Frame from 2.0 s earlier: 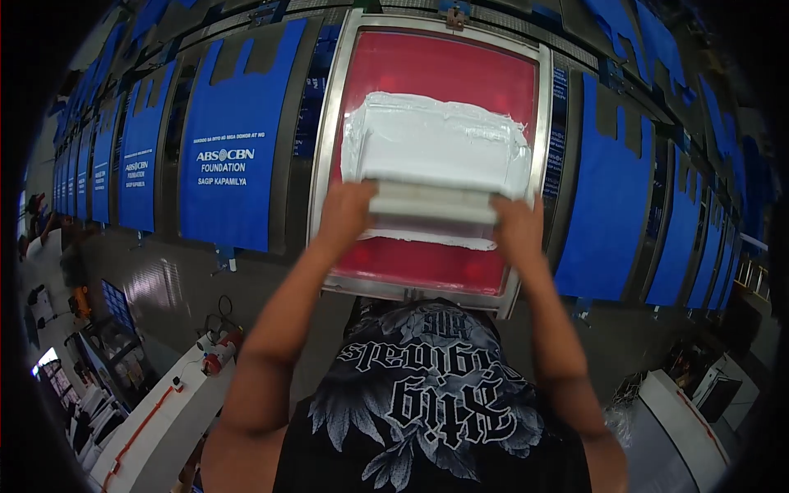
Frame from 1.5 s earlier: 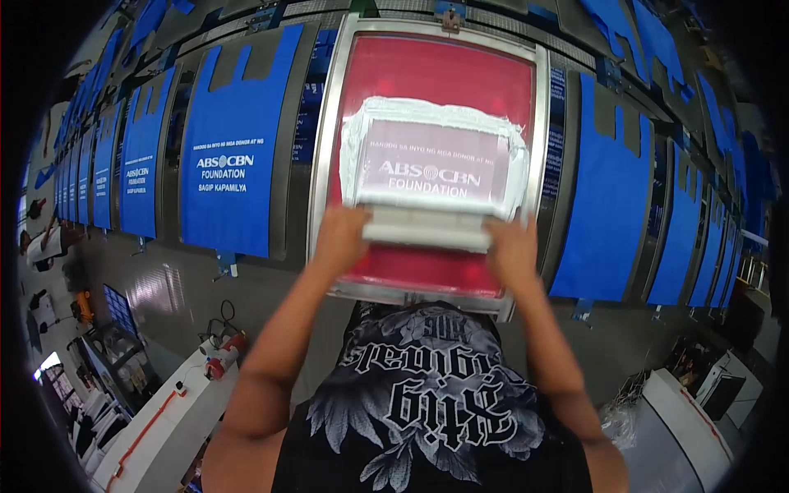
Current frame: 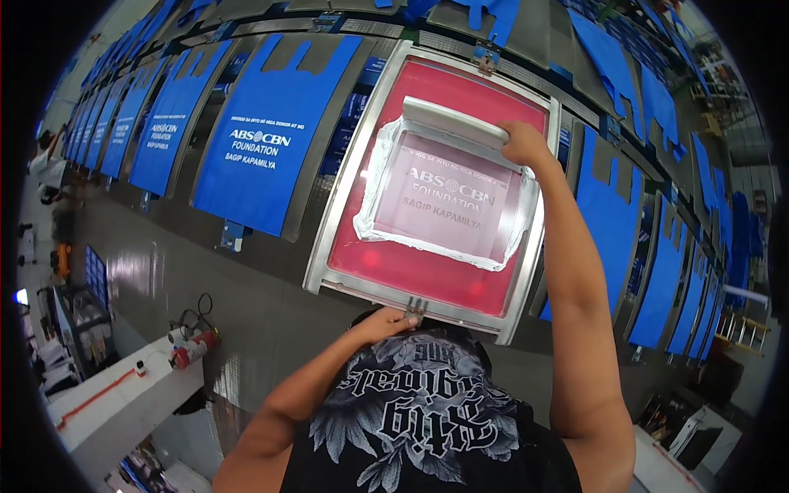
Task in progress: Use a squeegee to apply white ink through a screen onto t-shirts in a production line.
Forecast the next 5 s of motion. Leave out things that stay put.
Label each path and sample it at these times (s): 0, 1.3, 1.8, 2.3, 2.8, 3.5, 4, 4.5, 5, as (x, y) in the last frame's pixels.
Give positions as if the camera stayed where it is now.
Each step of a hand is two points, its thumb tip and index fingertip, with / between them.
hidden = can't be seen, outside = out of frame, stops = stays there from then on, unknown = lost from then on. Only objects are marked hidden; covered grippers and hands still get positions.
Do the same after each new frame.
metal-handled squeegee: (459, 126) (435, 205) (579, 271) (591, 272) (585, 262) (580, 275) (602, 249) (579, 309) (581, 310)
red printing screen with aluminum frame: (441, 191) (441, 180) (577, 237) (583, 245) (579, 240) stops
left hand: (415, 324)/(406, 336) (328, 204)/(327, 196) (502, 260)/(492, 242) (517, 272)/(508, 259) (517, 261)/(505, 247) (511, 259)/(492, 242) (571, 237)/(580, 227) (537, 314)/(550, 298) (537, 308)/(551, 295)
right hand: (510, 149)/(498, 130) (502, 228)/(502, 220) (619, 299)/(620, 287) (627, 290)/(626, 279) (623, 284)/(622, 274) (619, 293)/(618, 280) (628, 270)/(629, 259) (607, 327)/(608, 312) (613, 324)/(610, 311)

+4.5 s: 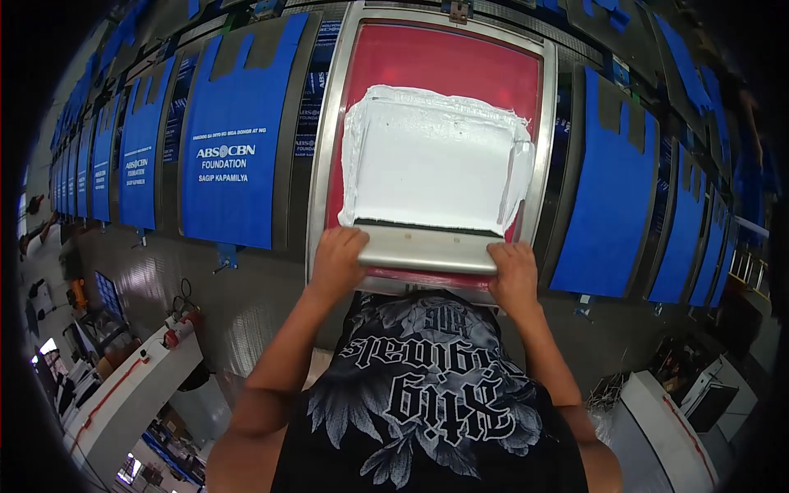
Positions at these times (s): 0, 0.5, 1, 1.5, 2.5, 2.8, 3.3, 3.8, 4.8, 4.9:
metal-handled squeegee: (428, 248) (426, 249) (427, 230) (444, 106) (424, 227) (424, 228) (435, 181) (548, 222) (598, 224) (597, 228)
red printing screen with aluminum frame: (434, 155) (434, 155) (434, 155) (434, 155) (433, 142) (430, 143) (426, 151) (538, 176) (589, 201) (587, 204)
left hand: (359, 258)/(366, 237) (351, 251)/(360, 233) (351, 230)/(358, 211) (381, 113)/(373, 90) (421, 303)/(415, 318) (416, 287)/(407, 301) (311, 204)/(305, 199) (427, 225)/(416, 207) (524, 223)/(504, 209) (522, 227)/(503, 211)
right hand: (500, 272)/(491, 250) (504, 268)/(494, 249) (507, 255)/(497, 234) (522, 129)/(510, 111) (473, 251)/(458, 230) (482, 253)/(483, 235) (502, 203)/(503, 187) (604, 250)/(606, 237) (640, 245)/(639, 233) (639, 248)/(638, 235)

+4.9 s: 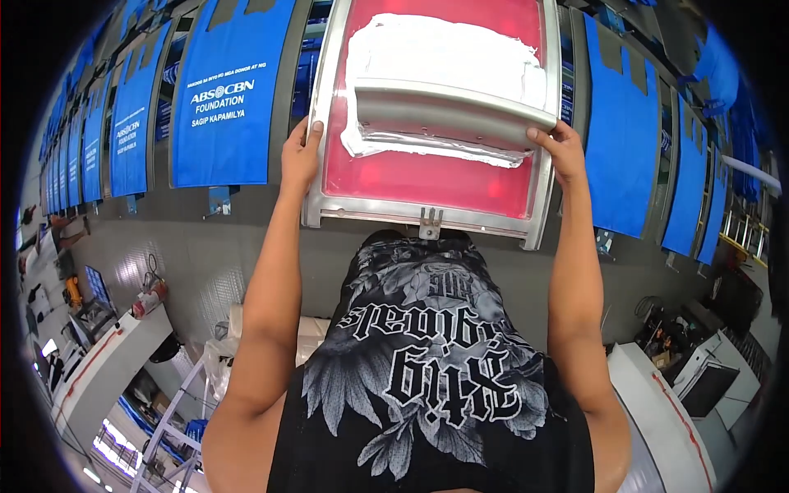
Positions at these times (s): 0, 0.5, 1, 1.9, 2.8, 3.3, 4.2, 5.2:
metal-handled squeegee: (452, 113) (452, 142) (451, 56) (444, 146) (462, 45) (458, 69) (453, 18) (454, 116)
left hand: (320, 122)/(313, 115) (337, 124)/(319, 100) (381, 65)/(388, 42) (366, 154)/(376, 131) (405, 46)/(401, 32) (395, 67)/(394, 52) (444, 238)/(436, 257) (352, 147)/(339, 154)
right hand: (531, 131)/(531, 118) (532, 165)/(532, 143) (525, 87)/(515, 68) (533, 171)/(518, 147) (537, 78)/(525, 62) (532, 96)/(520, 78) (521, 33)/(504, 20) (527, 139)/(527, 124)

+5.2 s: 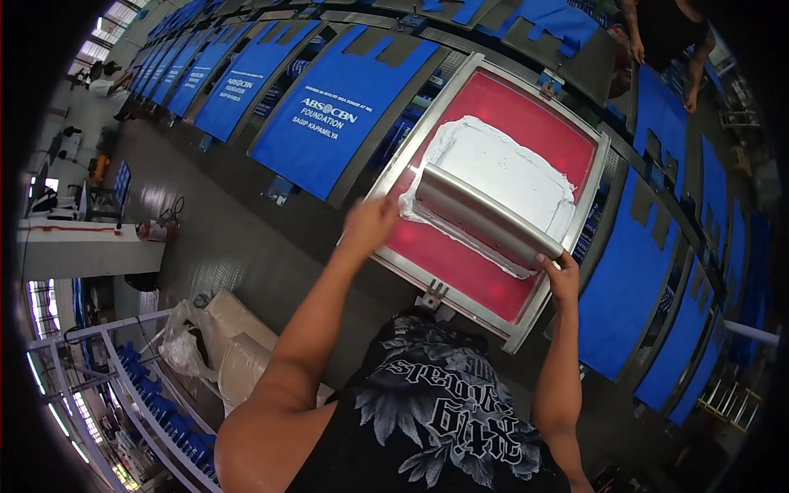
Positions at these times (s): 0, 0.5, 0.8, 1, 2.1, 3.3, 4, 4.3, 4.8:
metal-handled squeegee: (488, 219) (559, 269) (592, 309) (599, 311) (586, 324) (611, 281) (587, 341) (625, 253) (620, 231)
red printing screen with aluminum frame: (491, 196) (551, 232) (595, 275) (600, 281) (598, 274) (598, 274) (598, 274) (598, 274) (584, 270)
left hand: (402, 208)/(390, 209) (458, 234)/(450, 217) (523, 275)/(516, 260) (534, 285)/(525, 273) (565, 295)/(565, 267) (581, 266)/(582, 250) (548, 330)/(564, 320) (601, 240)/(601, 224) (549, 375)/(529, 380)
right hand: (539, 257)/(544, 246) (606, 310)/(610, 298) (625, 341)/(630, 330) (633, 337)/(635, 328) (623, 356)/(627, 341) (639, 312)/(637, 295) (611, 368)/(612, 349) (648, 283)/(646, 270) (651, 265)/(649, 249)

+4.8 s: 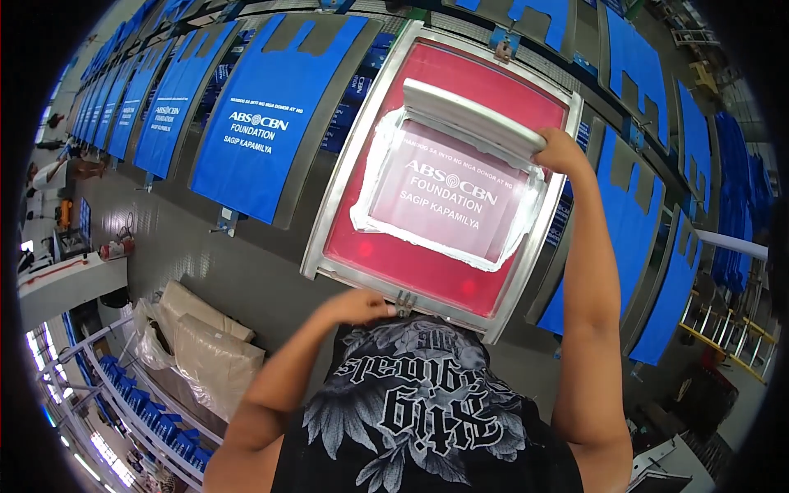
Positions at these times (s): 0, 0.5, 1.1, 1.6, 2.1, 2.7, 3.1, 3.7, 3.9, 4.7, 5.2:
metal-handled squeegee: (475, 121) (451, 167) (446, 217) (464, 183) (581, 263) (590, 284) (590, 273) (578, 304) (602, 286) (598, 261) (599, 260)
red printing screen with aluminum frame: (450, 180) (450, 180) (451, 182) (458, 173) (559, 232) (587, 253) stops
left hand: (394, 311)/(378, 317) (412, 319)/(403, 336) (413, 299)/(406, 313) (357, 193)/(348, 187) (490, 271)/(473, 252) (510, 290)/(499, 275) (515, 273)/(499, 257) (547, 305)/(552, 275) (567, 273)/(576, 260) (562, 253)/(570, 236) (563, 250)/(569, 237)
right hand: (538, 156)/(534, 137) (511, 201)/(497, 171) (519, 261)/(529, 239) (541, 222)/(543, 211) (626, 300)/(629, 283) (627, 308)/(629, 294) (630, 300)/(632, 284) (618, 328)/(622, 313) (630, 311)/(630, 296) (628, 288)/(629, 271) (628, 287)/(627, 272)

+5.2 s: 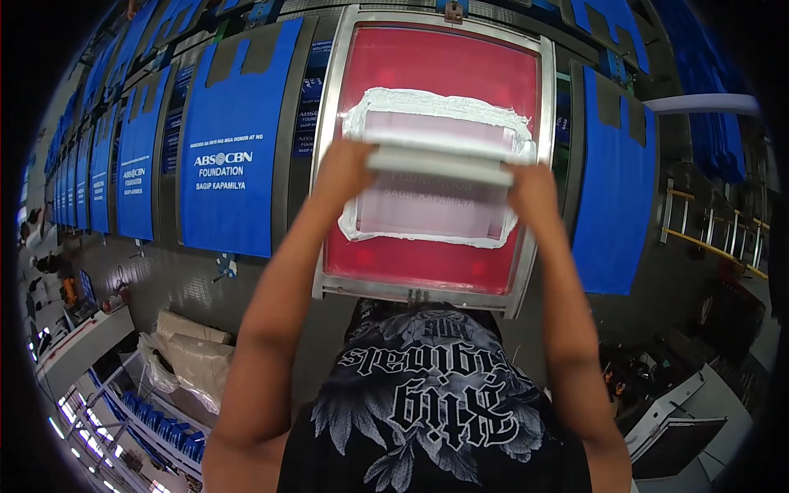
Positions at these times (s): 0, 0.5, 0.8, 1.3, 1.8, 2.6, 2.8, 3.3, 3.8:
metal-handled squeegee: (439, 165) (435, 204) (448, 109) (433, 94) (421, 187) (433, 185) (442, 184) (590, 234) (595, 216)
red printing screen with aluminum frame: (435, 160) (435, 160) (435, 160) (431, 158) (436, 157) (431, 166) (440, 163) (582, 200) (587, 197)
left hand: (372, 170)/(373, 153) (364, 215)/(370, 194) (385, 117)/(378, 96) (411, 305)/(406, 314) (424, 313)/(420, 328) (329, 228)/(317, 225) (316, 206)/(308, 196) (496, 231)/(478, 215) (512, 221)/(493, 208)
right hand: (517, 188)/(507, 169) (511, 228)/(500, 208) (525, 129)/(512, 112) (513, 113)/(501, 90) (489, 206)/(469, 179) (510, 209)/(511, 196) (517, 204)/(517, 190) (635, 260)/(635, 247) (639, 235)/(637, 222)

